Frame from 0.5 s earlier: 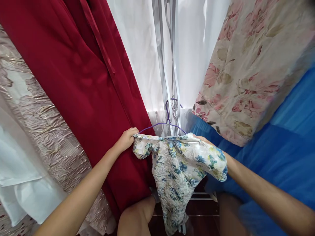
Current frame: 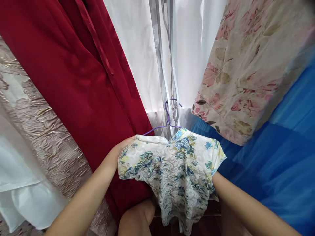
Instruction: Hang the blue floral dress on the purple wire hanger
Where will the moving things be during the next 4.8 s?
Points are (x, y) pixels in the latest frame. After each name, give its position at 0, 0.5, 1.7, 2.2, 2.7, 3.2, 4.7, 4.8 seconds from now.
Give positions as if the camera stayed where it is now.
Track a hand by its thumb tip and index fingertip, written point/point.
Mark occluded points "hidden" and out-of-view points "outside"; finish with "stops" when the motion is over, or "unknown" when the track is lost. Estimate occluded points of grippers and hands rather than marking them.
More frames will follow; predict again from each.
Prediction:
blue floral dress: (177, 174) (176, 179) hidden hidden (169, 170) (174, 169) (179, 166) (178, 167)
purple wire hanger: (169, 129) (169, 129) hidden hidden (181, 128) (183, 130) stops
left hand: (142, 140)/(142, 147) (132, 135)/(143, 140) unknown

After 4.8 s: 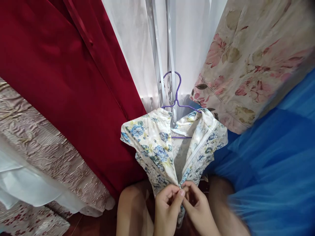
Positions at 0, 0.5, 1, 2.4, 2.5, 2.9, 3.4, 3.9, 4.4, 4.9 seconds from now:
blue floral dress: (171, 154) (181, 167) (185, 154) (175, 158) (179, 158) (190, 174) (198, 201) (203, 202) (170, 194) (176, 171)
left hand: (184, 190)/(184, 198) (185, 139)/(181, 149) (181, 130)/(181, 133) (118, 125)/(111, 125) (129, 134)/(123, 136) (171, 158)/(167, 162) (200, 210)/(194, 175) (165, 194)/(165, 194) (122, 166)/(120, 168) (139, 124)/(146, 119)
right hand: (181, 193)/(181, 189) (183, 192)/(186, 201) (190, 168)/(186, 169) (181, 159)/(182, 166) (186, 163)/(188, 171) (195, 182)/(198, 189) (199, 183)/(188, 186) (228, 186)/(221, 184) (201, 171)/(192, 154) (205, 165)/(197, 142)

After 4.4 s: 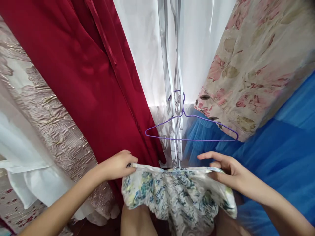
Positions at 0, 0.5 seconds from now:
blue floral dress: (180, 197) (185, 175)
left hand: (133, 169)/(132, 172) (150, 131)/(155, 127)
right hand: (208, 174)/(199, 159) (212, 170)/(203, 148)

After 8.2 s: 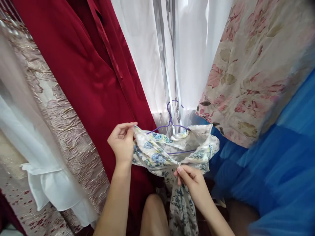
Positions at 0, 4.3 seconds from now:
blue floral dress: (178, 161) (213, 234)
left hand: (136, 128)/(133, 127) (184, 230)/(189, 232)

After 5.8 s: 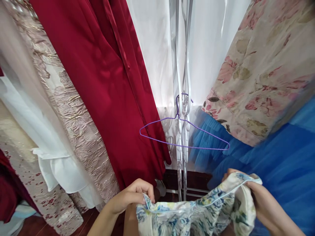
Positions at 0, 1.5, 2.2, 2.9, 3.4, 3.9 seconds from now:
blue floral dress: (197, 215) (169, 170) (174, 176) (191, 172) (186, 169) (190, 166)
purple wire hanger: (181, 132) (180, 131) (181, 133) (177, 128) (176, 127) (179, 127)
left hand: (148, 201)/(151, 203) (139, 132)/(145, 131) (151, 127)/(153, 125) (147, 128)/(143, 127) (151, 131)/(155, 130) (152, 131)/(152, 137)
right hand: (234, 179)/(228, 175) (193, 152)/(186, 148) (208, 163)/(208, 147) (231, 151)/(232, 157) unknown

